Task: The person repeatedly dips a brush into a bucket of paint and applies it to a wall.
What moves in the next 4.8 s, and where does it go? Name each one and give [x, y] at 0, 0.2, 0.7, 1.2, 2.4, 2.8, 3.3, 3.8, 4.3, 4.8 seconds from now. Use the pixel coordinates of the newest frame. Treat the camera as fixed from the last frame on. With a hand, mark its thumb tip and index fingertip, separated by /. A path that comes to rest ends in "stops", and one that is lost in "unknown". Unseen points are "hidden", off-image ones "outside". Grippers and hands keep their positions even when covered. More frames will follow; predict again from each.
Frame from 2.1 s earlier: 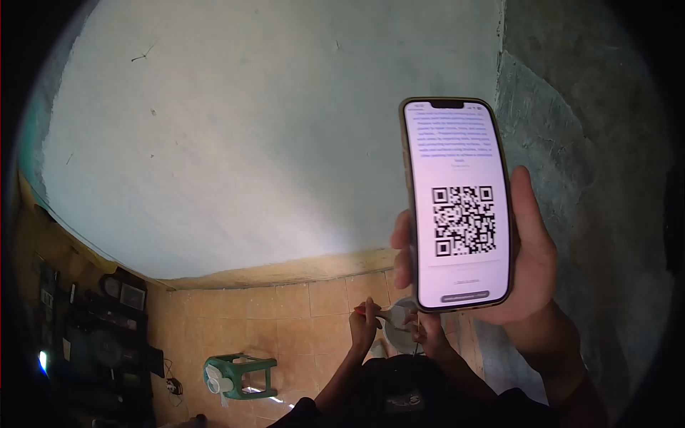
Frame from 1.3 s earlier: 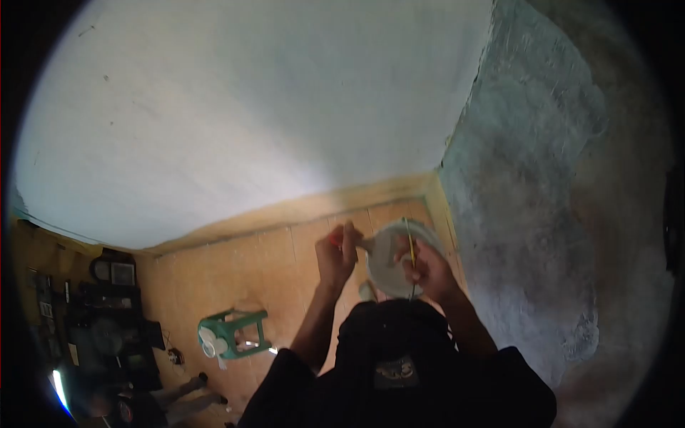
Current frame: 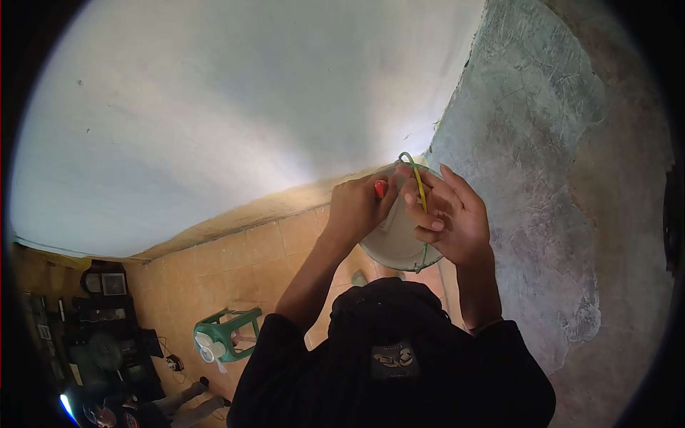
paintbrush with red-tipped handle: [385, 203] [380, 202] [367, 171] [440, 112] outside outside outside [488, 32] hidden outside
small paint bucket with wire handle: [402, 220] [397, 215] [396, 190] [455, 122] [491, 82] [485, 100] [488, 119] [491, 142] [488, 149] [490, 153]
left hand: [395, 184]/[381, 193] [391, 182]/[377, 192] [363, 143]/[363, 163] [441, 118]/[436, 113] outside outside unknown
right hand: [447, 165]/[400, 175] [441, 163]/[396, 172] [446, 148]/[407, 148] [474, 94]/[456, 89] [499, 63]/[488, 58] [490, 80]/[479, 76] [491, 100]/[479, 97] [492, 123]/[482, 120] [489, 131]/[479, 128] [491, 135]/[481, 132]

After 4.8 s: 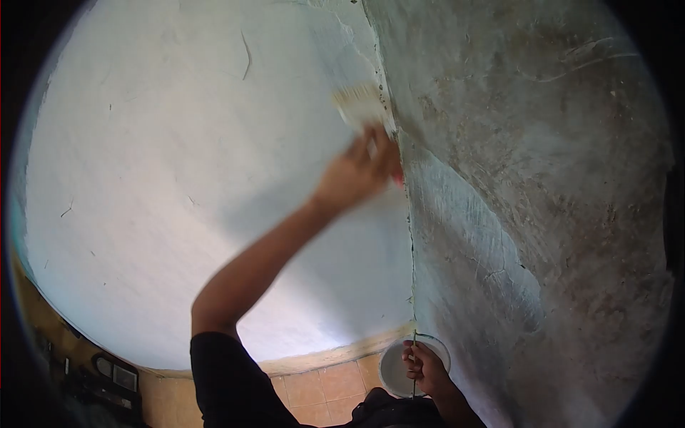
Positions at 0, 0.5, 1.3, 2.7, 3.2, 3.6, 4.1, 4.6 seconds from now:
paintbrush with red-tipped handle: [372, 128] [370, 134] [403, 236] [383, 280] [388, 311] [392, 309] [390, 307] [402, 306]
small paint bucket with wire handle: [413, 367] [410, 364] [410, 364] [414, 347] [405, 331] [403, 327] [402, 328] [409, 321]
left hand: [378, 155]/[389, 141] [370, 135]/[370, 133] [413, 261]/[409, 249] [385, 275]/[384, 273] [391, 302]/[385, 306] [399, 310]/[393, 312] [396, 307]/[389, 311] [403, 310]/[401, 305]
right hand: [414, 348]/[406, 345] [411, 346]/[402, 343] [409, 347]/[401, 344] [425, 325]/[407, 326] [434, 290]/[402, 300] [433, 282]/[399, 293] [430, 281]/[395, 293] [423, 288]/[411, 279]

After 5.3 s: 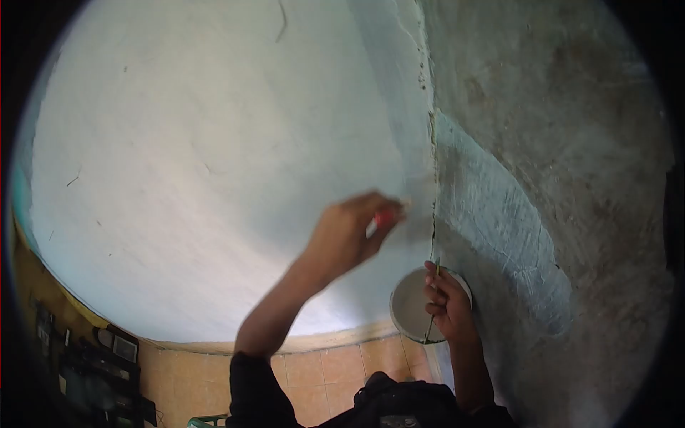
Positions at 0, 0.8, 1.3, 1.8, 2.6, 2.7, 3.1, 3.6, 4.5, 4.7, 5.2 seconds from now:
paintbrush with red-tipped handle: [393, 214] outside [407, 226] outside [343, 104] [294, 23] [378, 97] [397, 166] [284, 23] [298, 19] [386, 264]
small paint bucket with wire handle: [429, 306] [424, 335] [426, 341] [427, 342] [426, 344] [424, 344] [425, 346] [428, 348] [425, 343] [423, 342] [423, 331]
left hand: [394, 220]/[395, 213] [349, 9]/outside [411, 245]/[417, 238] outside [351, 105]/[352, 103] [286, 7]/[294, 4] [381, 127]/[402, 113] [395, 169]/[398, 165] [278, 25]/[285, 8] [291, 27]/[297, 15] [387, 269]/[386, 265]
right hand: [436, 277]/[426, 265] [428, 311]/[420, 303] [430, 319]/[421, 312] [431, 322]/[424, 315] [429, 326]/[421, 319] [428, 326]/[420, 319] [428, 329]/[420, 321] [429, 331]/[422, 323] [427, 325]/[418, 318] [428, 322]/[418, 316] [443, 298]/[417, 305]

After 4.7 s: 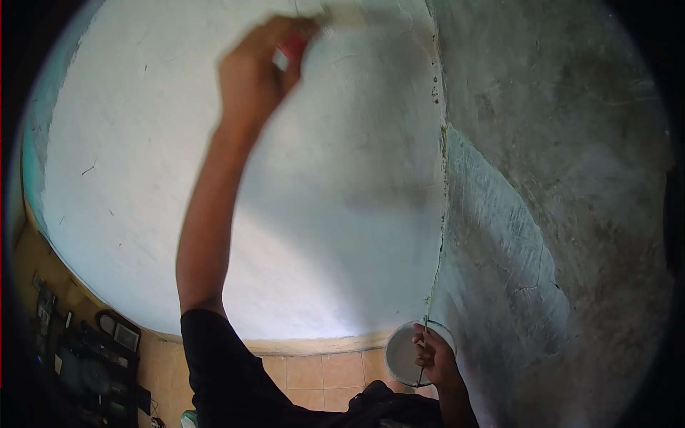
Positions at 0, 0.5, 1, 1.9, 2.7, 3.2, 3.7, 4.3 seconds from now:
paintbrush with red-tipped handle: [309, 30] [388, 274] [393, 318] [405, 320] [397, 327] [312, 127] [290, 64] [371, 257]
small paint bucket with wire handle: [420, 354] [420, 344] [414, 335] [413, 335] [404, 331] [406, 327] [408, 334] [416, 338]
left hand: [302, 38]/[308, 26] [389, 279]/[388, 275] [397, 306]/[393, 307] [410, 322]/[403, 323] [394, 333]/[398, 323] [305, 132]/[313, 123] [281, 73]/[289, 60] [379, 275]/[379, 268]
right hand: [426, 335]/[416, 329] [443, 312]/[416, 317] [448, 294]/[412, 307] [449, 291]/[411, 303] [420, 297]/[410, 290] [421, 292]/[408, 289] [423, 304]/[411, 302] [428, 311]/[417, 308]

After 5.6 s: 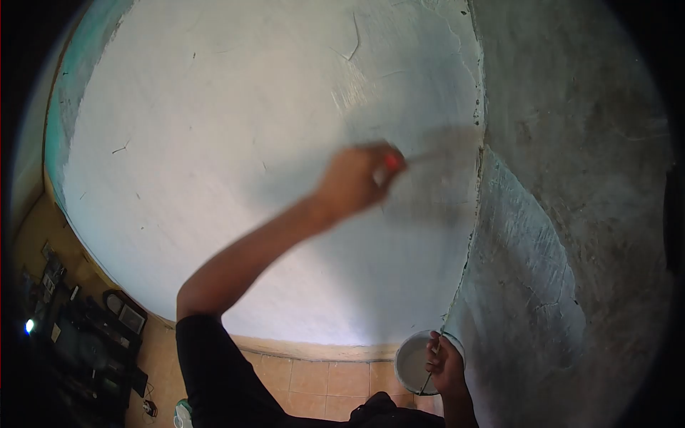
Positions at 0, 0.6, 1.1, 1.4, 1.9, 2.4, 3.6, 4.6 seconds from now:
paintbrush with red-tipped handle: [401, 162] [355, 140] [391, 249] [317, 46] [410, 195] [424, 189] [449, 236] [336, 97]
small paint bucket with wire handle: [428, 363] [417, 368] [400, 378] [401, 381] [423, 389] [431, 387] [435, 386] [422, 379]
left hand: [391, 172]/[398, 164] [361, 174]/[373, 163] [389, 264]/[398, 258] [305, 48]/[314, 28] [418, 232]/[424, 221] [420, 195]/[425, 191] [449, 262]/[458, 255] [333, 122]/[345, 113]
right hand: [442, 339]/[434, 335] [427, 347]/[419, 344] [414, 358]/[407, 354] [412, 362]/[404, 360] [430, 369]/[422, 367] [440, 367]/[433, 366] [443, 366]/[437, 365] [430, 357]/[424, 356]

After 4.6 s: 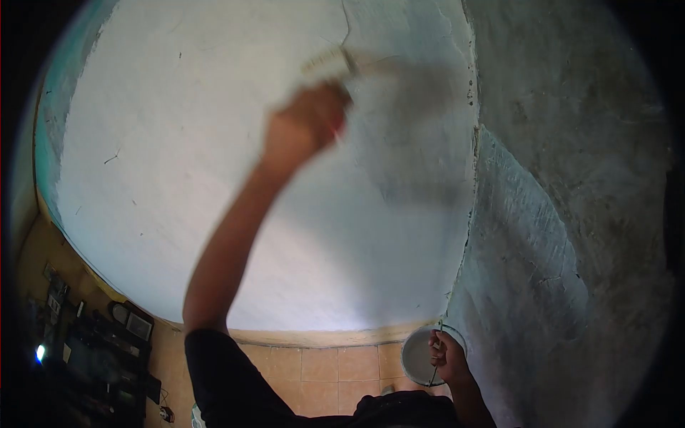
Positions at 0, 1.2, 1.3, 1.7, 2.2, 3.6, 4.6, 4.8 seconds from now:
paintbrush with red-tipped handle: [334, 87] [410, 305] [412, 306] [415, 309] [417, 308] [405, 338] [462, 232] [458, 261]
small paint bucket with wire handle: [433, 356] [428, 320] [428, 319] [428, 316] [426, 317] [450, 325] [461, 359] [463, 361]
left hand: [332, 112]/[344, 102] [418, 304]/[411, 307] [417, 307]/[412, 308] [418, 311]/[413, 308] [423, 310]/[414, 310] [386, 350]/[389, 349] [467, 250]/[464, 246] [463, 279]/[461, 276]
right hand: [439, 334]/[434, 334] [452, 282]/[426, 292] [452, 279]/[423, 288] [451, 277]/[422, 285] [450, 277]/[421, 285] [467, 296]/[440, 303] [484, 340]/[463, 343] [486, 344]/[465, 347]

